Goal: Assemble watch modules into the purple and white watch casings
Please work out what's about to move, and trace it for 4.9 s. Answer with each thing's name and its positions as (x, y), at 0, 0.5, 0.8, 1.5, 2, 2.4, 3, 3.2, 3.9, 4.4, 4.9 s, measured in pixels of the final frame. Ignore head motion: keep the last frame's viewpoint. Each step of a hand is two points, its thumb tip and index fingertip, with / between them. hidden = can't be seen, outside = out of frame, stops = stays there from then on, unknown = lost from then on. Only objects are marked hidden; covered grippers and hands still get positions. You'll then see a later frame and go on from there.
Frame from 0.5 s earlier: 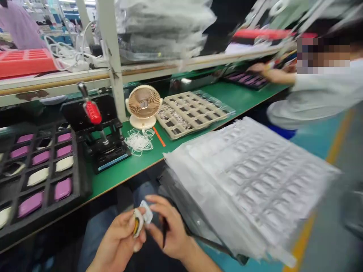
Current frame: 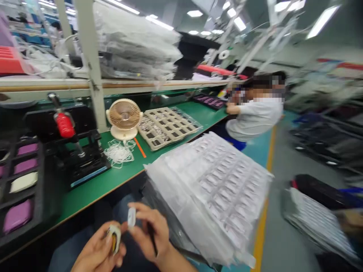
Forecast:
white watch body with yellow battery: (114, 239) (110, 218) (107, 224) (107, 226) (107, 224) (105, 230) (98, 203) (97, 176) (85, 176) (81, 170) hidden
white watch back cover: (132, 218) (119, 212) (113, 221) (111, 225) (109, 222) (106, 227) (98, 203) (97, 176) (85, 176) (81, 170) hidden
assembled white watch case: hidden hidden hidden hidden hidden hidden hidden hidden (86, 159) (96, 159) outside
black tweezers: (153, 239) (139, 228) (134, 242) (132, 250) (126, 243) (121, 250) (116, 171) (114, 147) (99, 160) (103, 163) outside
left hand: (115, 229)/(119, 220) (103, 215)/(109, 203) (107, 230)/(106, 209) (109, 237)/(103, 219) (104, 223)/(103, 214) (101, 230)/(99, 221) (89, 207)/(100, 195) (92, 181)/(99, 174) (82, 180)/(86, 172) (77, 176)/(82, 164) (95, 166)/(89, 156)
right hand: (134, 230)/(136, 215) (120, 221)/(118, 212) (117, 230)/(112, 224) (117, 235)/(108, 230) (112, 230)/(111, 218) (109, 236)/(110, 241) (102, 185)/(108, 202) (93, 145)/(90, 135) (94, 160)/(88, 158) (100, 162)/(93, 155) outside

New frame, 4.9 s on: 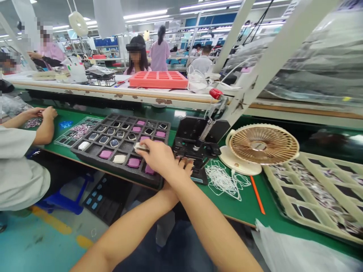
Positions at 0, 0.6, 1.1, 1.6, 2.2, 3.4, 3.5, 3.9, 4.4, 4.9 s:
assembled white watch case: (140, 147) (130, 146) stops
white watch body with yellow battery: (114, 142) (114, 142) (114, 142) (114, 142) (114, 141) (168, 206) (167, 206) (169, 208) (169, 209) (172, 211)
black tweezers: (143, 150) (262, 99) (246, 120) (228, 166) (213, 203) (201, 241) (201, 241) (200, 244) (199, 242) (200, 245)
red-handled press lever: (216, 94) (216, 94) (240, 97) (222, 137) stops
left hand: (191, 173)/(190, 162) (192, 173)/(192, 162) (183, 184)/(188, 175) (125, 155)/(127, 149) (119, 141)/(118, 141) (174, 206)/(174, 198) (173, 205)/(173, 199) (175, 206)/(175, 200) (177, 207)/(176, 201) (175, 208)/(179, 201)
right hand: (139, 152)/(141, 145) (239, 85)/(231, 90) (226, 105)/(237, 85) unknown

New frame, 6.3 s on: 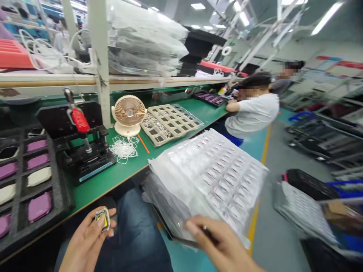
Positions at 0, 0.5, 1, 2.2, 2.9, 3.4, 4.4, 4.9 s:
white watch body with yellow battery: (103, 219) (112, 228) (107, 227) (107, 219) (108, 216) (109, 221) hidden hidden
black tweezers: (159, 145) (163, 126) (156, 124) (122, 200) (122, 199) (124, 208) (232, 224) (235, 221)
left hand: (104, 220)/(106, 210) (113, 227)/(115, 213) (113, 225)/(110, 218) (105, 226)/(109, 217) (104, 226)/(109, 216) (107, 226)/(110, 219) unknown

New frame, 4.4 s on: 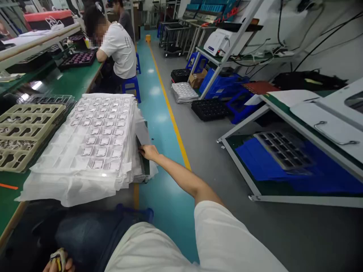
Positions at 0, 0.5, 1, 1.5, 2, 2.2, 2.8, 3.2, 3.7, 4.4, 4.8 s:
white watch body with yellow battery: hidden hidden (79, 248) (77, 239) (72, 265) outside outside outside outside outside outside
white watch back cover: hidden hidden hidden hidden (85, 246) outside outside outside outside outside outside
black tweezers: (141, 150) (142, 146) (143, 142) (144, 139) (100, 229) (45, 253) outside outside outside outside outside
right hand: (139, 152)/(140, 148) (135, 139)/(137, 135) (136, 136)/(138, 133) (142, 141)/(145, 139) (86, 235)/(85, 238) outside/(28, 266) outside outside outside outside outside

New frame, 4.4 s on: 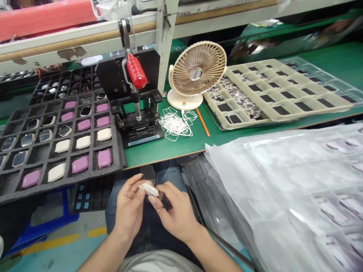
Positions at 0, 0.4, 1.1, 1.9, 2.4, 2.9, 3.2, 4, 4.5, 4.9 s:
white watch body with yellow battery: hidden hidden hidden (131, 127) (143, 125) (103, 143) (31, 159) stops
white watch back cover: hidden hidden hidden (131, 127) (143, 125) (103, 143) (31, 159) stops
white watch body with yellow battery: (149, 190) (156, 192) (157, 191) (148, 153) (145, 149) hidden hidden (134, 126) hidden hidden
white watch back cover: (150, 188) (157, 190) (157, 190) (148, 153) (145, 149) hidden hidden (134, 126) hidden hidden
black tweezers: (166, 204) (172, 206) (173, 185) (166, 107) (148, 131) (124, 153) (32, 165) outside (118, 106) (124, 156)
red-handled press lever: (136, 72) (136, 72) (136, 72) (136, 72) (136, 72) (136, 72) (136, 72) outside (130, 71) (130, 71)
left hand: (144, 186)/(140, 175) (151, 192)/(148, 180) (152, 189)/(160, 185) (146, 153)/(151, 146) (141, 156)/(145, 145) unknown
right hand: (153, 195)/(153, 190) (157, 198)/(159, 204) (162, 177)/(171, 200) (153, 96)/(145, 95) (150, 128)/(137, 119) (106, 151)/(105, 138) (35, 163)/(31, 160) outside (155, 101)/(142, 87) (111, 152)/(115, 152)

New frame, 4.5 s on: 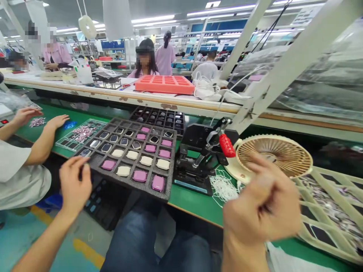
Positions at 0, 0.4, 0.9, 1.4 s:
white watch body with yellow battery: (117, 153) (117, 152) (115, 142) (122, 117)
white watch back cover: (117, 153) (117, 152) (115, 142) (122, 117)
assembled white watch case: (132, 155) (132, 154) (131, 145) (136, 118)
black tweezers: (196, 155) (173, 190) (180, 180) (176, 184)
black foam tray of purple and white watches: (129, 151) (127, 150) (125, 143) (131, 121)
left hand: (87, 166)/(87, 158) (78, 153)/(76, 151) (109, 157)/(111, 151) (119, 129)/(120, 124)
right hand: (249, 178)/(236, 161) (166, 180)/(163, 180) (163, 173)/(166, 166) (169, 173)/(164, 177)

